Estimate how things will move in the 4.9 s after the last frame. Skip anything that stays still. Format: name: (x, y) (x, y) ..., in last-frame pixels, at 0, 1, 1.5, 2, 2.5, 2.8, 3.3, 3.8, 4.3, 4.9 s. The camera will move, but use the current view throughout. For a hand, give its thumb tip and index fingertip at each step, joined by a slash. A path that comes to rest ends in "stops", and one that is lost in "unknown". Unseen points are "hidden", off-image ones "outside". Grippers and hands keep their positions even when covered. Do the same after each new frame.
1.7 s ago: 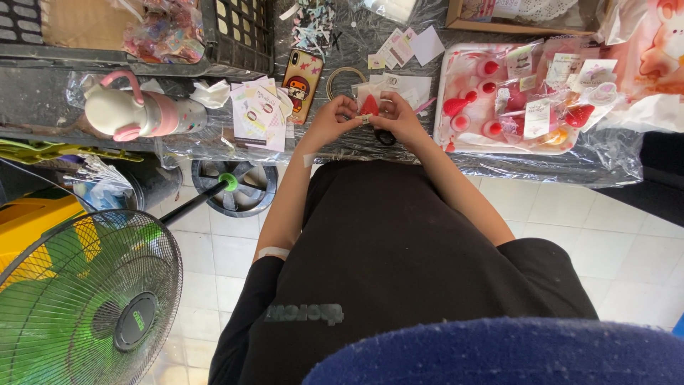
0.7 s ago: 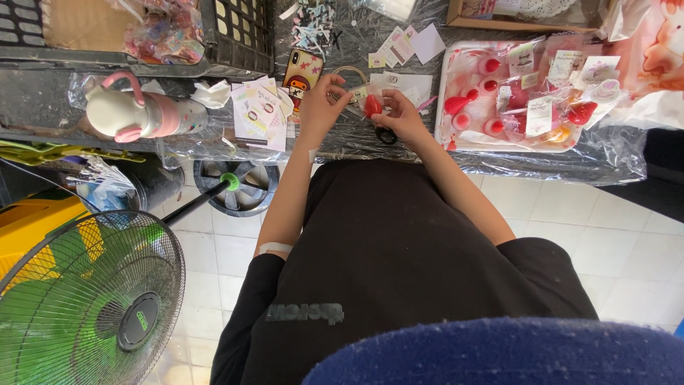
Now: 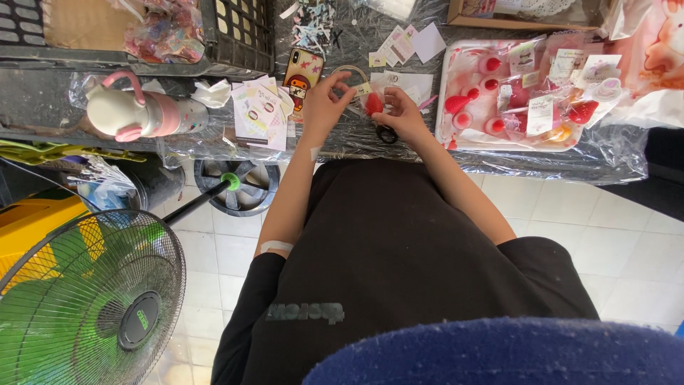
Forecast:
clear bag with red strawberry charm: (373, 104) (374, 109) (376, 111) (375, 111) (396, 86) (407, 75) (408, 69) (403, 72) (409, 79) (409, 79)
small yellowish label: (362, 90) (365, 94) (369, 98) (367, 98) (354, 59) (360, 50) (354, 55) stops
small cream label: (392, 77) (392, 77) (392, 77) (392, 77) (392, 77) (392, 77) (392, 77) (386, 94) (393, 101) (399, 108)
left hand: (353, 91)/(350, 76) (356, 97)/(354, 91) (361, 102)/(358, 97) (358, 101)/(355, 96) (347, 57)/(346, 56) (356, 41)/(353, 27) (379, 60)/(375, 57) (382, 88)/(380, 84) (388, 94)/(390, 88) (398, 106)/(399, 97)
right hand: (375, 115)/(381, 90) (369, 122)/(382, 95) (371, 124)/(381, 97) (369, 125)/(384, 94) (385, 98)/(401, 77) (400, 86)/(410, 73) (402, 79)/(425, 57) (417, 88)/(423, 79) (408, 95)/(405, 97) (408, 102)/(403, 105)

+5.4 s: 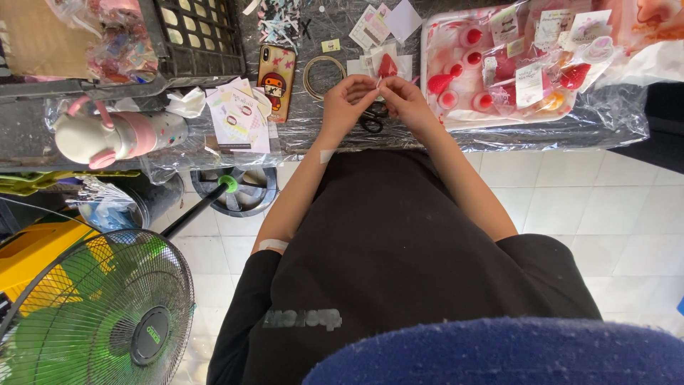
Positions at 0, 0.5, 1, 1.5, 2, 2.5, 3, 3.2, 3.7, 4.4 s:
small cream label: (378, 84) (354, 89) (348, 89) (349, 87) (365, 83) (387, 77) (385, 74) (402, 60) (381, 81) (380, 82)
left hand: (376, 92)/(373, 83) (345, 90)/(344, 85) (341, 89)/(338, 87) (347, 82)/(343, 81) (363, 82)/(360, 80) (370, 86)/(367, 80) (376, 86)/(373, 78) (377, 88)/(375, 73) (374, 91)/(373, 80) (373, 92)/(372, 81)
right hand: (381, 88)/(378, 90) (385, 84)/(385, 91) (372, 90)/(374, 85) (354, 101)/(360, 91) (364, 90)/(371, 84) (394, 76)/(396, 71) (392, 73)/(395, 67) (408, 61)/(409, 55) (388, 82)/(394, 70) (384, 82)/(394, 71)

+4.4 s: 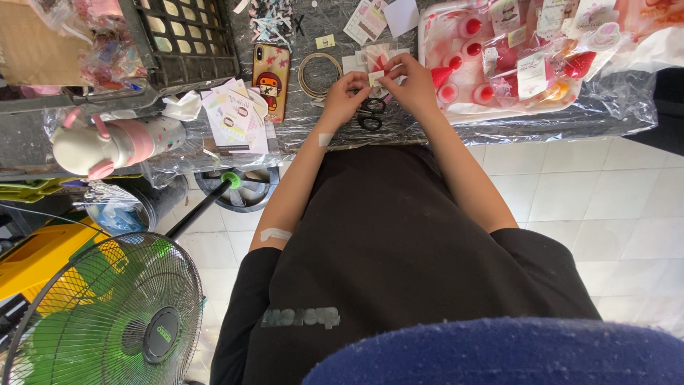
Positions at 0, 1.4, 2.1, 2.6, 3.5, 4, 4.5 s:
clear bag with red strawberry charm: (379, 62) (377, 61) (374, 70) (366, 60) (350, 70) (351, 74) (356, 72)
small cream label: (376, 78) (373, 78) (372, 90) (365, 78) (350, 87) stops
left hand: (369, 89)/(368, 78) (366, 82)/(365, 79) (366, 84)/(365, 86) (357, 79)/(359, 83) (345, 90)/(339, 63) (345, 84)/(345, 71) (353, 98)/(350, 79)
right hand: (380, 80)/(390, 68) (385, 75)/(393, 68) (377, 88)/(388, 68) (382, 74)/(387, 49) (368, 81)/(368, 72) (368, 87)/(365, 69) (369, 85)/(366, 64)

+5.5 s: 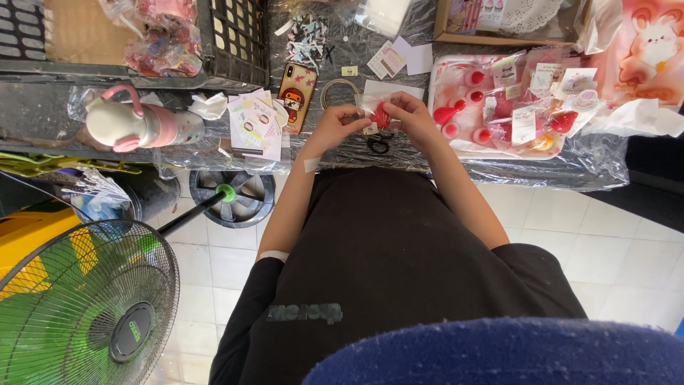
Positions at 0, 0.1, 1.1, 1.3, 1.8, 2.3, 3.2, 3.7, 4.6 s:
clear bag with red strawberry charm: (379, 114) (379, 116) (367, 101) (367, 103) (369, 105) (368, 111) (370, 106) (386, 95) (398, 107)
left hand: (368, 122)/(369, 119) (369, 124)/(372, 118) (352, 104)/(357, 102) (364, 119)/(364, 105) (364, 122)/(365, 107) (365, 120)/(362, 101) (357, 108)/(363, 104) (378, 120)/(378, 103) (378, 119)/(382, 107)
right hand: (388, 105)/(386, 104) (387, 106)/(384, 105) (382, 113)/(377, 101) (382, 114)/(379, 98) (383, 118)/(381, 103) (388, 108)/(386, 107) (385, 101)/(381, 100) (391, 91)/(377, 82) (415, 102)/(413, 101)

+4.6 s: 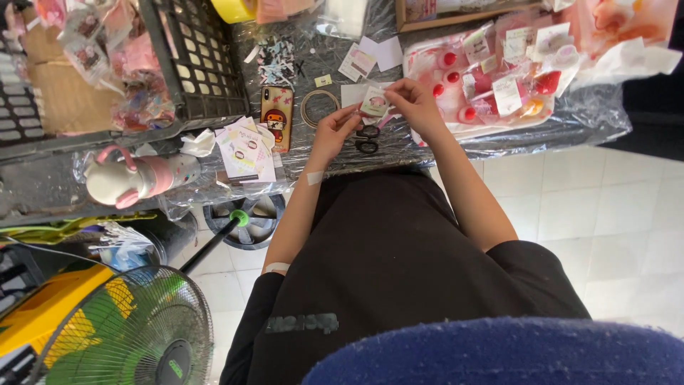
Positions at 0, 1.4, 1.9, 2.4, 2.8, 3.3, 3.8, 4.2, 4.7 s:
clear bag with red strawberry charm: (374, 102) (552, 71) (565, 40) (573, 27) (598, 69) (592, 101) (578, 107) (576, 117) (569, 108)
clear charm bag with white text card: (507, 95) (507, 95) (507, 95) (507, 95) (507, 95) (516, 100) (521, 103) (529, 106) (543, 101)
left hand: (357, 118)/(360, 105) (524, 69)/(522, 66) (502, 89)/(499, 83) (482, 101)/(478, 94) (520, 95)/(525, 83) (545, 114)/(551, 78) (538, 108)/(538, 85) (538, 101)/(534, 96) (544, 99)/(532, 86)
right hand: (389, 92)/(388, 92) (584, 50)/(574, 51) (591, 17)/(583, 16) (601, 3)/(593, 2) (626, 47)/(616, 49) (614, 85)/(606, 85) (598, 94)/(594, 89) (600, 99)/(597, 92) (583, 104)/(591, 92)

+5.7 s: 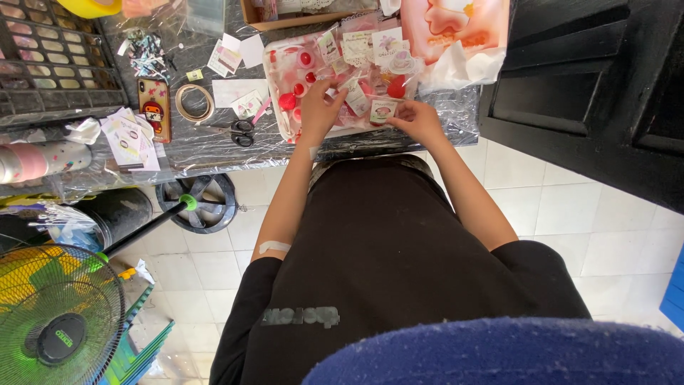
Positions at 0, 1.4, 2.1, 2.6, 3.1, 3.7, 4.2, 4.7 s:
clear bag with red strawberry charm: (383, 110) (377, 111) (393, 76) (430, 83) (430, 86) (405, 87) (376, 59) (386, 60)
small cream label: hidden hidden hidden (416, 96) (418, 98) (388, 96) hidden hidden
left hand: (346, 91)/(338, 83) (343, 105)/(334, 92) (337, 100)/(330, 84) (329, 96)/(323, 78) (330, 90)/(323, 75) stops
right hand: (389, 121)/(396, 115) (390, 118)/(394, 114) (401, 85)/(398, 83) (430, 67)/(411, 74) (426, 72)/(415, 76) (395, 67)/(389, 73) (394, 55)/(398, 52) (401, 63)/(409, 59)

